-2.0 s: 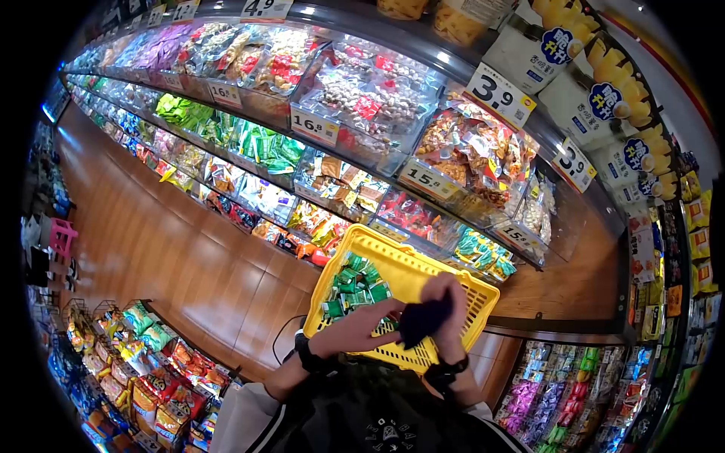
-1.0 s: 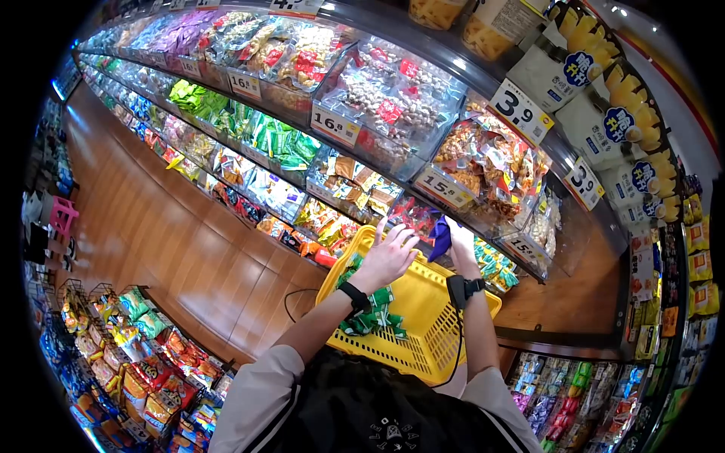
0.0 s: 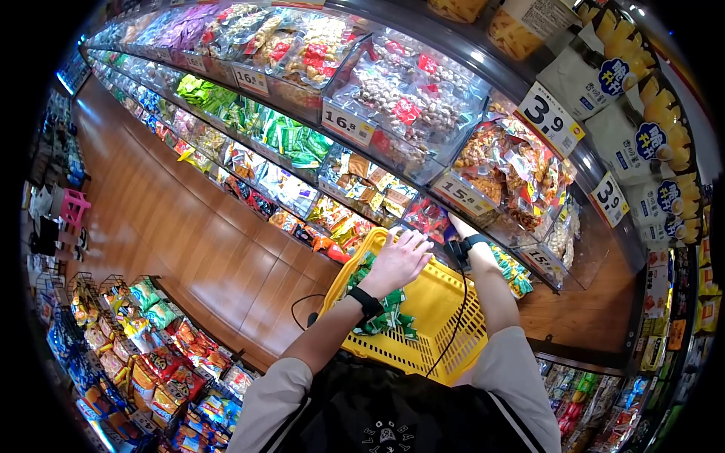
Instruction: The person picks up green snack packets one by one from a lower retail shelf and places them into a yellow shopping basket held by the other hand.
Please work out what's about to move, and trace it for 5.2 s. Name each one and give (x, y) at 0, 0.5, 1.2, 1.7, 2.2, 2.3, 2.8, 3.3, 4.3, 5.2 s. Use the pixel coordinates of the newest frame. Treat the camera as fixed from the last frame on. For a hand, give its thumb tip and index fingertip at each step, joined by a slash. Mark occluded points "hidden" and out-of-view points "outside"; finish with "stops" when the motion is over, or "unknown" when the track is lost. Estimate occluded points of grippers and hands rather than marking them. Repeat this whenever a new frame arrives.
purple cloth: (451, 232) (448, 239) (450, 233) (448, 235) (446, 235) (446, 235) (444, 236) (450, 230) (457, 230) (446, 197)
yellow shopping basket: (412, 306) (411, 307) (412, 308) (415, 309) (414, 309) (413, 308) (415, 308) (416, 308) (427, 311) (403, 309)
right hand: (449, 202)/(454, 197) (439, 210)/(437, 202) (449, 203)/(443, 206) (434, 208)/(437, 208) (434, 204)/(437, 205) (435, 204)/(438, 206) (428, 206)/(430, 208) (455, 215)/(448, 216) (520, 365)/(521, 366) (441, 204)/(451, 192)

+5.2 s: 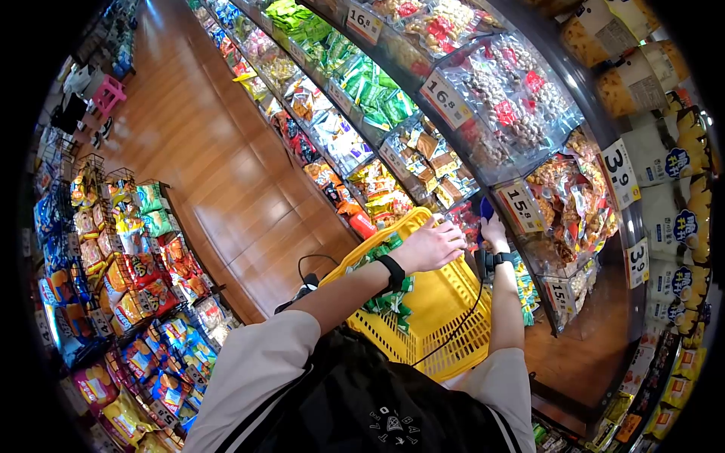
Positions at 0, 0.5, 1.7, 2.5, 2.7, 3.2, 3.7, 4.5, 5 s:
purple cloth: (486, 210) (483, 221) (490, 224) (483, 224) (485, 237) (471, 224) (453, 206) hidden hidden
yellow shopping basket: (419, 297) (411, 293) (421, 297) (422, 296) (425, 294) (433, 294) (443, 308) stops
right hand: (480, 214)/(491, 207) (481, 188)/(488, 188) (429, 286)/(416, 284) (491, 214)/(501, 207) (492, 213)/(502, 205) (472, 220)/(476, 211) (450, 222)/(450, 211) (480, 244)/(478, 241) (474, 239)/(468, 239)

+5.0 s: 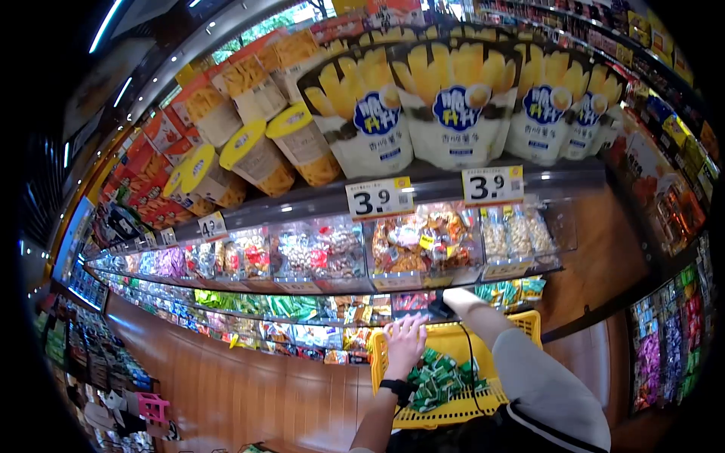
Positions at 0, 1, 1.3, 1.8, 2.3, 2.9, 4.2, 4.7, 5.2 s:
purple cloth: hidden hidden hidden (417, 301) hidden hidden (436, 297) (419, 298) (434, 294)
yellow shopping basket: (453, 369) (456, 355) (458, 354) (455, 356) (453, 365) (453, 360) (454, 373) stops
right hand: (440, 297)/(438, 300) (439, 287)/(446, 298) (428, 284)/(434, 295) (434, 287)/(439, 298) (432, 290)/(437, 294) (452, 288)/(456, 291) (435, 280)/(437, 281) (423, 298)/(426, 298) (426, 305)/(425, 303)

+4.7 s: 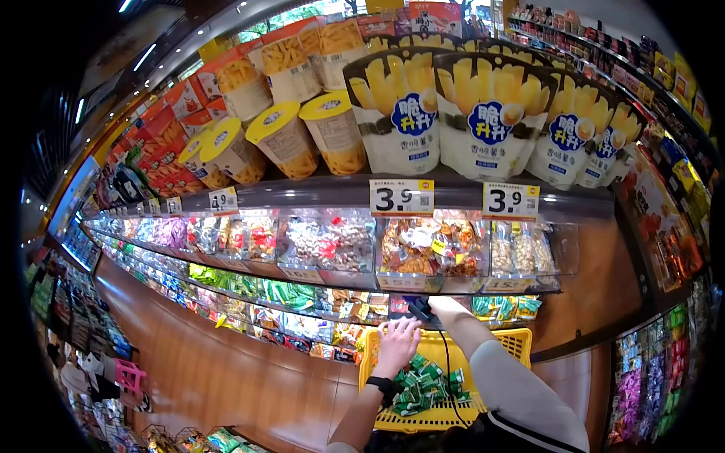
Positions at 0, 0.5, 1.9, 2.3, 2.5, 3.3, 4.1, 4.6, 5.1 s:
purple cloth: (415, 302) (430, 300) (592, 370) (692, 292) (654, 319) stops
left hand: (418, 330)/(418, 322) (417, 330)/(419, 320) (417, 332)/(422, 323) (416, 333)/(420, 323) (416, 332)/(420, 322) (405, 334)/(412, 321) (369, 392)/(365, 380) (369, 393)/(365, 384) (368, 393)/(363, 385)
right hand: (420, 303)/(422, 303) (421, 310)/(421, 308) (619, 359)/(613, 338) (709, 274)/(710, 257) (676, 282)/(669, 278) (527, 375)/(540, 356) (517, 379)/(523, 373) (451, 387)/(448, 371) (447, 394)/(450, 379)

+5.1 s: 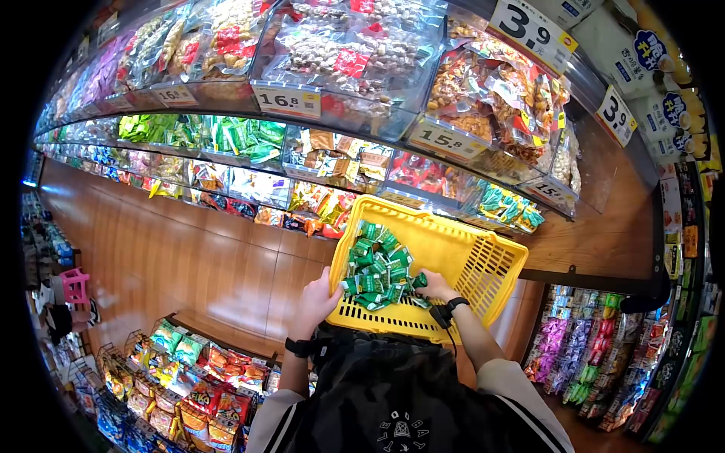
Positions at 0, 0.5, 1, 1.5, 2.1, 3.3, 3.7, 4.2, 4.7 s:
green snack packet: (419, 281) (428, 259) (383, 268) (430, 167) (395, 182) stops
green snack packet: hidden (405, 254) (361, 269) (347, 276) (344, 281) (413, 181) (404, 182) (402, 172) (406, 188)
left hand: (340, 283)/(333, 271) (403, 279)/(404, 255) (371, 269)/(372, 255) (350, 277)/(354, 262) (344, 281)/(349, 269) (366, 263)/(356, 239) (366, 268)/(359, 248) (368, 263)/(361, 245) (366, 262)/(361, 242)
right hand: (417, 289)/(420, 271) (420, 266)/(427, 236) (383, 281)/(373, 248) (419, 169)/(421, 172) (405, 178)/(401, 170) (414, 186)/(409, 183) (393, 190)/(397, 173) (397, 173)/(401, 167) (402, 184)/(405, 177)

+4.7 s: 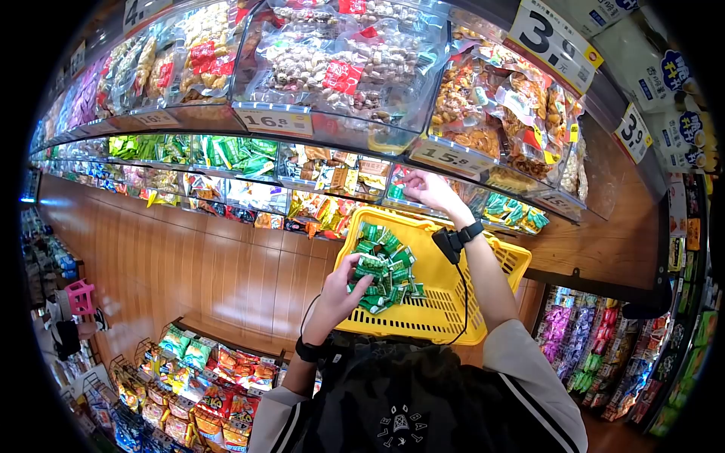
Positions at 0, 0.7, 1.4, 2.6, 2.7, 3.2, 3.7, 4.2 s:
green snack packet: (373, 265) (378, 265) (422, 195) stops
green snack packet: hidden hidden hidden (408, 268) (415, 262) (449, 194) (439, 198) (439, 202)
left hand: (369, 276)/(363, 255) (375, 275)/(373, 251) (355, 271)/(353, 253) (364, 274)/(366, 264) stops
right hand: (403, 189)/(406, 180) (390, 270)/(377, 249) (426, 190)/(428, 183) (404, 276)/(408, 259) (410, 271)/(412, 257) (454, 196)/(452, 184) (443, 197)/(446, 184) (440, 196)/(435, 180)

